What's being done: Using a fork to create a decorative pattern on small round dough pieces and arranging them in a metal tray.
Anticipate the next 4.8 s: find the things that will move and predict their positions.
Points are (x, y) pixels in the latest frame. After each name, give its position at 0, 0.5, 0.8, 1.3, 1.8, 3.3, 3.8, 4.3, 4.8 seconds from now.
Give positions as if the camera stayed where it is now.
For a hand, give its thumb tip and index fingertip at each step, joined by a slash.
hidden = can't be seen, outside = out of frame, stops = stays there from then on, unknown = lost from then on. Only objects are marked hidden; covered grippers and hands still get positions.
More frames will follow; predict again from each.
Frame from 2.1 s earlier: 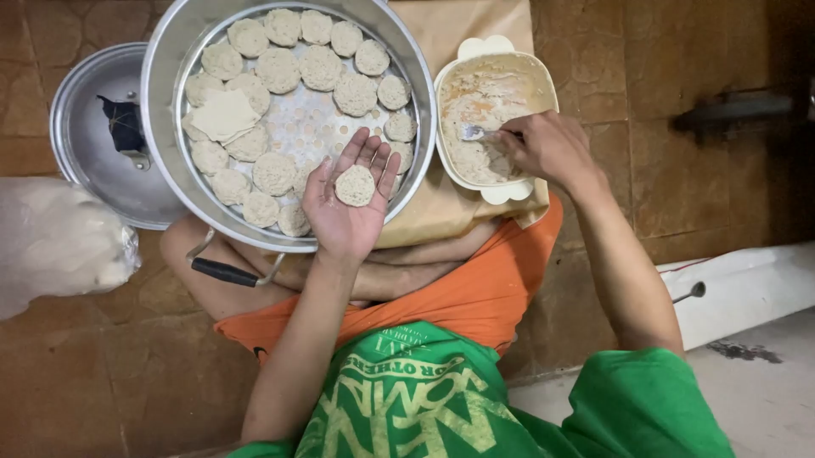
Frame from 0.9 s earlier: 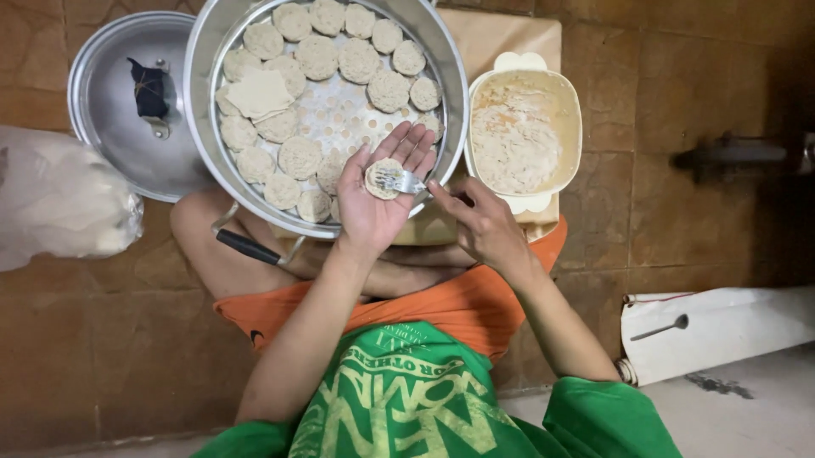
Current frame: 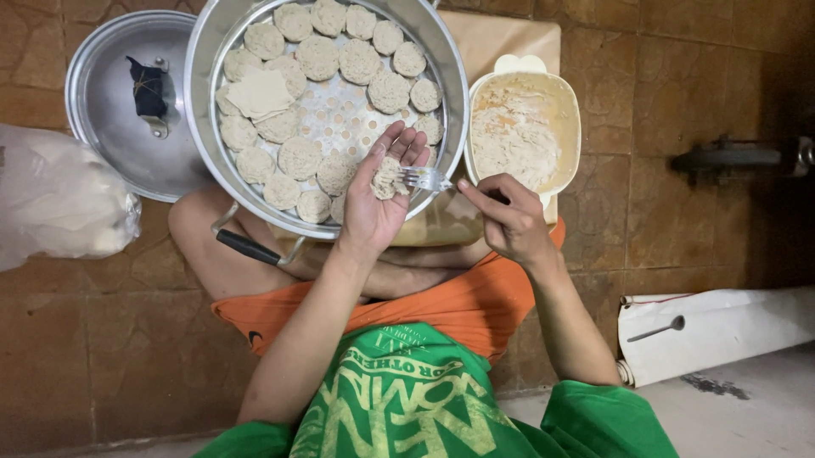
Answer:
metal fork: (448, 184) (428, 185) (445, 177) (455, 190) (440, 190) (449, 191) (459, 189) (443, 193) (450, 193)
left hand: (382, 151)/(400, 124) (374, 143)/(407, 126) (371, 142)/(400, 124) (366, 141)/(394, 123) (380, 150)/(408, 135) stops
right hand: (488, 195)/(461, 186) (461, 196)/(436, 189) (483, 189)/(456, 182) (498, 203)/(471, 197) (482, 201)/(453, 196) (494, 208)/(464, 199) (506, 209)/(475, 196) (490, 206)/(458, 199) (497, 208)/(459, 198)

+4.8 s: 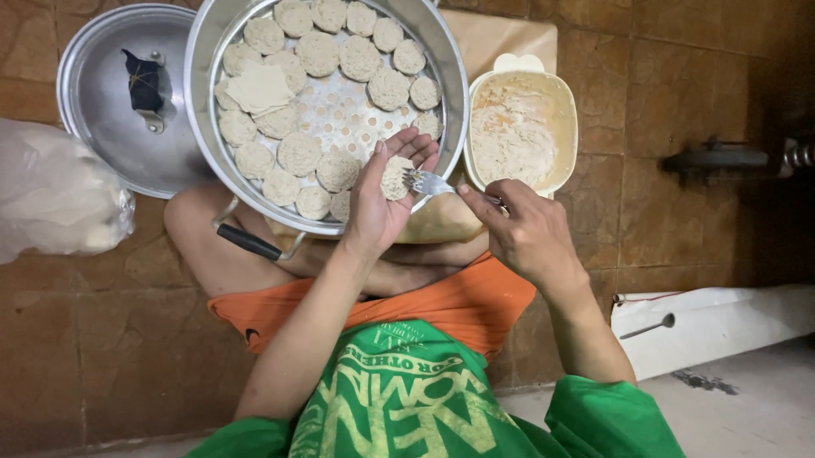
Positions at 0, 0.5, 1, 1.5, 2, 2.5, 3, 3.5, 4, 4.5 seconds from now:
metal fork: (452, 190) (448, 197) (454, 192) (443, 192) (429, 193) (453, 186) (453, 192) (450, 189) (446, 184) (439, 187)
left hand: (381, 144)/(414, 131) (379, 143)/(411, 130) (372, 141)/(408, 132) (361, 143)/(414, 136) (364, 142)/(414, 137) (382, 149)/(407, 126) (381, 148)/(405, 130) (380, 145)/(402, 131) (373, 144)/(403, 133) (366, 142)/(408, 136)
right hand: (499, 205)/(461, 195) (493, 212)/(459, 204) (499, 206)/(462, 197) (488, 207)/(455, 201) (478, 209)/(440, 198) (500, 202)/(468, 192) (497, 209)/(466, 199) (497, 207)/(463, 196) (495, 204)/(461, 192) (478, 211)/(450, 197)

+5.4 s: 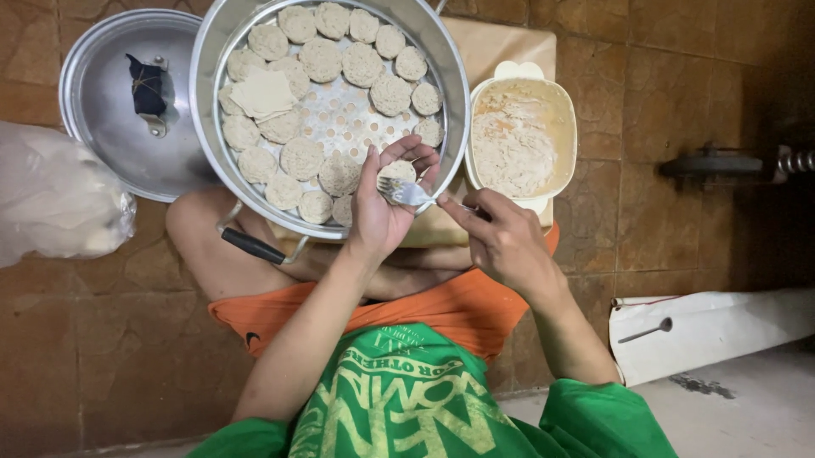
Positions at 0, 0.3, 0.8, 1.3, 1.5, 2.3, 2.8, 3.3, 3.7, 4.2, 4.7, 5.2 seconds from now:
metal fork: (429, 198) (437, 198) (448, 193) (449, 198) (452, 198) (428, 199) (429, 198) (445, 195) (446, 197) (428, 204) (436, 205) (454, 196)
left hand: (373, 147)/(418, 137) (369, 146)/(413, 137) (381, 156)/(406, 131) (383, 163)/(399, 133) (386, 166)/(411, 132) (388, 155)/(416, 136) (386, 154)/(414, 134) (378, 152)/(408, 131) (381, 158)/(410, 130) (387, 159)/(415, 136) (386, 160)/(411, 136) (381, 160)/(408, 130)
right hand: (476, 216)/(444, 206) (479, 214)/(451, 204) (494, 211)/(463, 199) (493, 214)/(461, 203) (496, 211)/(462, 202) (473, 220)/(436, 205) (475, 214)/(439, 204) (488, 213)/(457, 202) (496, 208)/(461, 201) (473, 227)/(437, 208) (483, 222)/(445, 209) (501, 210)/(466, 200)

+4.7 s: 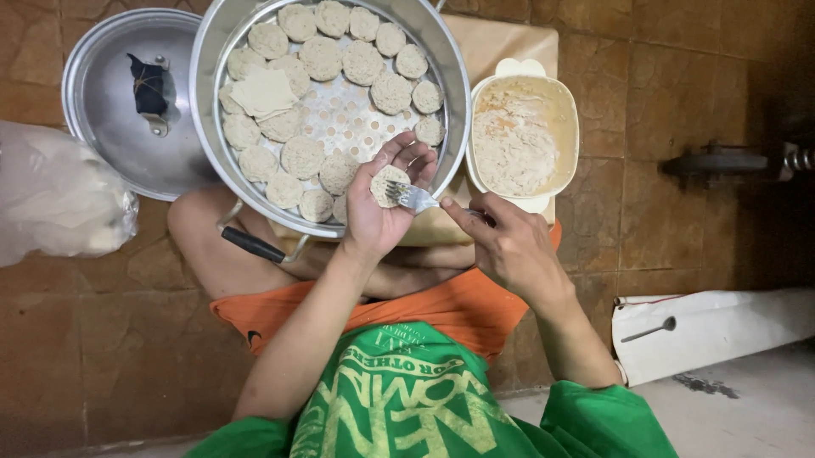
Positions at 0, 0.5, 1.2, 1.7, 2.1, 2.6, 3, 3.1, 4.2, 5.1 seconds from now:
metal fork: (436, 204) (454, 194) (446, 202) (455, 198) (431, 206) (429, 202) (451, 196) (452, 198) (446, 208) (549, 168)
left hand: (385, 159)/(410, 134) (380, 159)/(406, 128) (387, 157)/(410, 137) (381, 161)/(408, 131) (386, 155)/(416, 136) (385, 153)/(415, 135) (379, 162)/(408, 123) (377, 165)/(407, 124) (380, 155)/(401, 130) (362, 151)/(403, 128)
right hand: (483, 220)/(444, 208) (501, 208)/(465, 199) (490, 218)/(451, 205) (506, 213)/(466, 202) (479, 220)/(439, 204) (474, 216)/(438, 202) (497, 209)/(461, 203) (497, 209)/(460, 203) (495, 220)/(459, 211) (575, 189)/(559, 177)

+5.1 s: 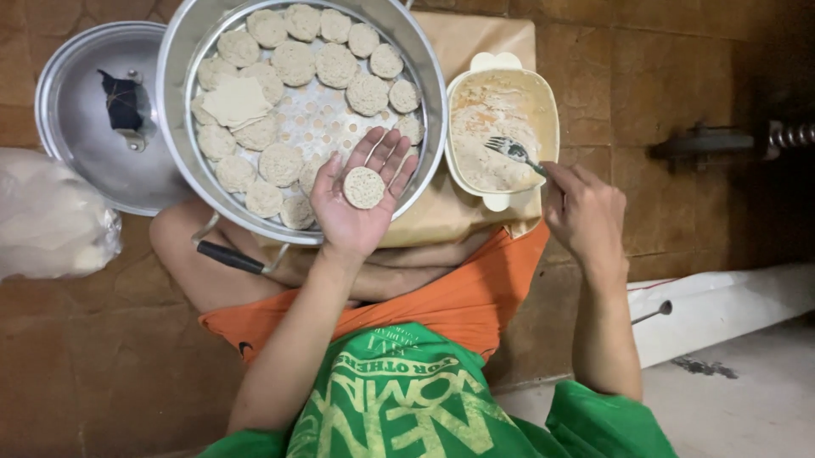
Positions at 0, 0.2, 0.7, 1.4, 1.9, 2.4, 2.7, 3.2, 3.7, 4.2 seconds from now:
metal fork: (528, 162) (534, 164) (501, 153) (493, 150) (485, 151) (489, 150) (488, 153) (491, 153) (509, 151) (421, 183)
right hand: (555, 181)/(540, 170) (550, 170)/(549, 174) (519, 159)/(522, 168) (506, 155)/(514, 163) (502, 153)/(497, 158) (501, 152)/(493, 153) (502, 156)/(496, 161) (507, 158)/(499, 155) (522, 155)/(511, 151) (464, 199)/(428, 187)

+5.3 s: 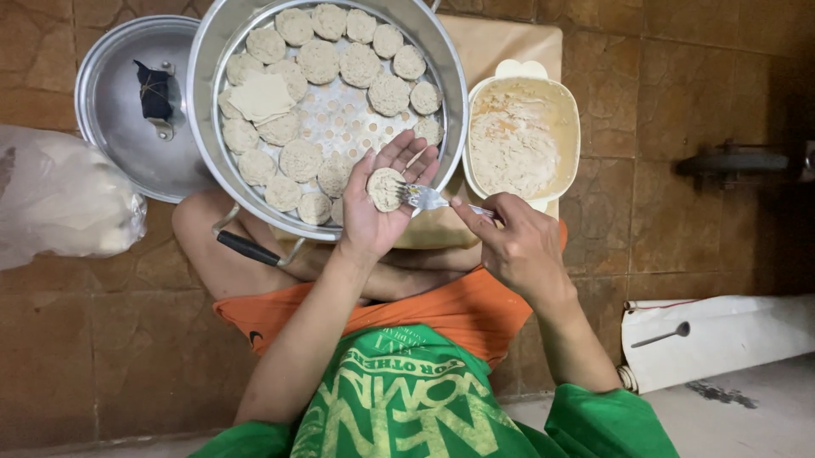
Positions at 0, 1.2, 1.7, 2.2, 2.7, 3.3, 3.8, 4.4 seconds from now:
right hand: (490, 213)/(458, 208) (483, 210)/(445, 205) (481, 213)/(446, 207) (494, 209)/(458, 202) (498, 209)/(463, 201) (497, 212)/(459, 205) (507, 222)/(462, 209) (482, 226)/(443, 215)

